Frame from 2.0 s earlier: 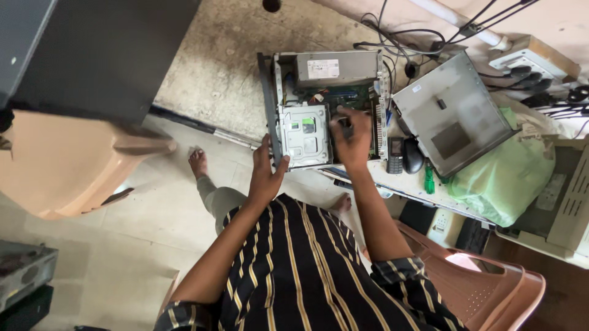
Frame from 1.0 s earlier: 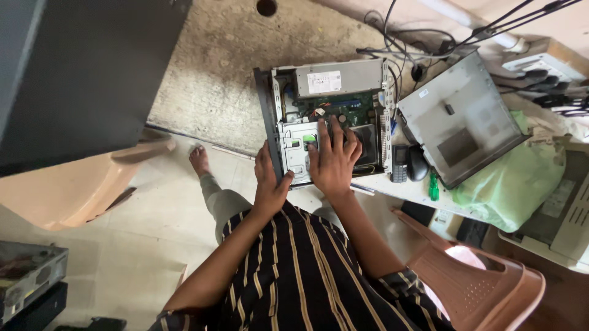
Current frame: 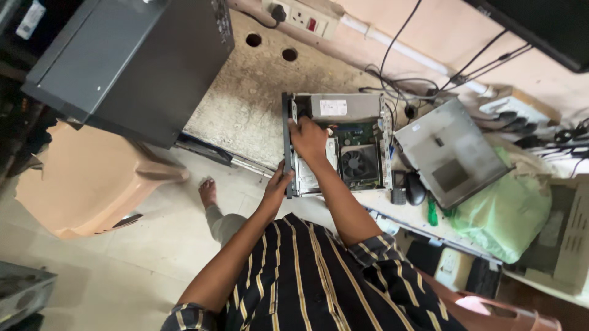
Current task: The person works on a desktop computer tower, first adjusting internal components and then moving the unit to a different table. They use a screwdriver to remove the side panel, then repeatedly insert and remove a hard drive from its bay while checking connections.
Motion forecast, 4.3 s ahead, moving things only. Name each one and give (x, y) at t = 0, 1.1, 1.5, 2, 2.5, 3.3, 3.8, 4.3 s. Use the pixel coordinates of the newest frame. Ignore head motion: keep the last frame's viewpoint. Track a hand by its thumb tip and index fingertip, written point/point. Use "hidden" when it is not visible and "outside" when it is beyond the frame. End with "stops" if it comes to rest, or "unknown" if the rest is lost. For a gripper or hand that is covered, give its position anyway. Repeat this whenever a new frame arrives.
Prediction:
open small desktop computer case: (338, 143) (350, 143) (349, 142) (349, 142) (347, 143) (346, 139) (341, 140) (346, 133)
left hand: (292, 171)/(286, 158) (311, 176)/(301, 161) (320, 180)/(299, 164) (333, 195)/(295, 165) (295, 175)/(303, 175) (300, 191)/(306, 186) (294, 191)/(302, 187) (283, 163)/(299, 167)
right hand: (288, 119)/(298, 127) (290, 134)/(315, 136) (290, 138)/(312, 135) (296, 134)/(310, 134) (291, 127)/(310, 134) (291, 115)/(305, 127) (334, 196)/(353, 176) (362, 150)/(378, 146)

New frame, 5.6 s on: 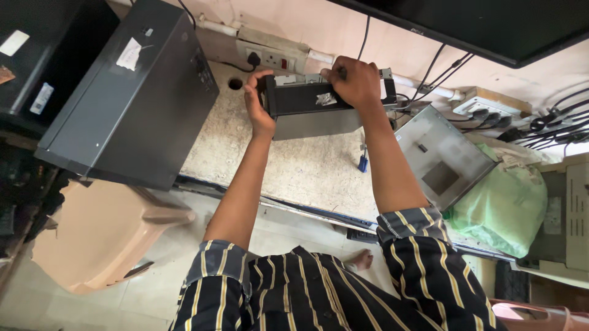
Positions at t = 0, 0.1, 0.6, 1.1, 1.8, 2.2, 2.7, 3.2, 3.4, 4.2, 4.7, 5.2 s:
open small desktop computer case: (327, 104) (326, 101) (325, 98) (325, 101) (327, 138) (327, 169) (323, 171) stops
left hand: (243, 87)/(270, 76) (240, 86)/(268, 73) (245, 110)/(248, 96) (229, 110)/(227, 99) (238, 149)/(269, 148) (289, 174)/(279, 178) (288, 182)/(278, 177) (294, 180)/(266, 152) (296, 181)/(267, 151) (284, 139)/(273, 139) (288, 186)/(265, 165) (295, 223)/(276, 186)
right hand: (323, 74)/(336, 76) (322, 69)/(335, 73) (320, 61)/(332, 69) (320, 63)/(332, 71) (327, 136)/(342, 123) (327, 222)/(342, 211) (322, 224)/(337, 219) stops

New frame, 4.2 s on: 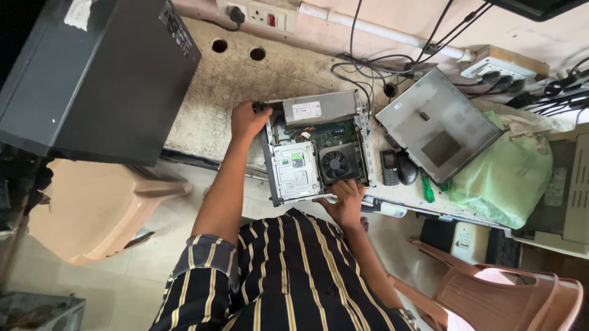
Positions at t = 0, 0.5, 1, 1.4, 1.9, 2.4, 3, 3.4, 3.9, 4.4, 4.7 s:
open small desktop computer case: (315, 147) (315, 146) (315, 146) (315, 146) (319, 147) (317, 145) (318, 148) (323, 150) (325, 149) (328, 146) (329, 146)
left hand: (273, 109)/(262, 109) (278, 160)/(254, 138) (285, 199)/(264, 161) (286, 198)/(262, 163) (277, 182)/(265, 165) (264, 168)/(264, 152) (258, 143)/(276, 150) (270, 145)/(282, 143) (271, 142)/(282, 140) (271, 157)/(290, 155) (273, 159)/(293, 157)
right hand: (314, 201)/(329, 195) (314, 200)/(329, 196) (315, 201)/(329, 197) (314, 201)/(330, 196) (314, 203)/(331, 199) (319, 201)/(336, 195) (320, 203)/(337, 198) (325, 206)/(339, 199) (259, 158)/(278, 146) (272, 147)/(287, 138) (274, 150)/(288, 136)

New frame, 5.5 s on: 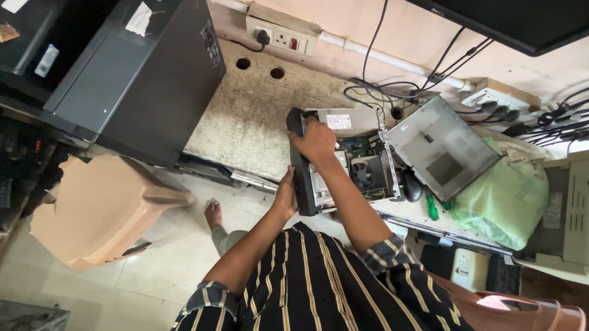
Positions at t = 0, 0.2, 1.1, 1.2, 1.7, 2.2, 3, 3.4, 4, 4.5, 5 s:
left hand: (289, 166)/(303, 166) (290, 160)/(296, 151) (289, 125)/(295, 120) (292, 125)/(297, 125) (301, 127)/(298, 131) (291, 135)/(300, 145) (298, 187)/(312, 192) (297, 190)/(309, 193) (299, 187)/(318, 193) (299, 189)/(316, 193) (287, 168)/(283, 164)
right hand: (290, 135)/(307, 123) (290, 133)/(304, 122) (294, 138)/(304, 128) (293, 140)/(305, 129) (291, 144)/(304, 133) (296, 140)/(305, 128) (294, 140)/(302, 131) (308, 178)/(323, 164) (310, 220)/(334, 209) stops

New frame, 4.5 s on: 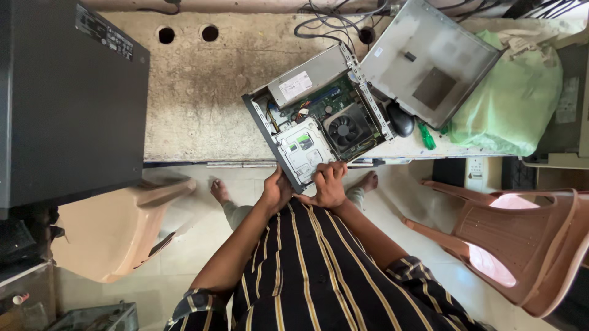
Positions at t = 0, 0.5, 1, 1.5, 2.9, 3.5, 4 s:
open small desktop computer case: (318, 116) (318, 120) (319, 118) (319, 118) (274, 47) (275, 44) (271, 99)
left hand: (278, 163)/(299, 160) (257, 147)/(254, 141) (223, 95)/(221, 83) (295, 167)/(266, 143) (151, 56)/(181, 27) (174, 60)/(182, 27) (209, 129)/(183, 107)
right hand: (295, 196)/(315, 176) (295, 195)/(313, 180) (294, 193)/(312, 178) (339, 175)/(350, 156) outside outside (273, 117)/(292, 82)

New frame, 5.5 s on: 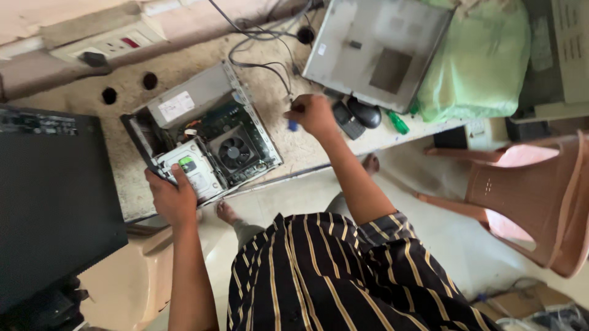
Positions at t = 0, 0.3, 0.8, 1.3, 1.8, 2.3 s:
grey metal side panel: (377, 51) (377, 51) (377, 51) (377, 51) (377, 51) (351, 66)
VGA cable with blue connector: (293, 122) (280, 131) stops
right hand: (286, 115)/(295, 110) (285, 124)/(287, 124) (286, 125)/(288, 128) (285, 132)/(288, 133) (342, 94)/(333, 92) (341, 107)/(340, 113)

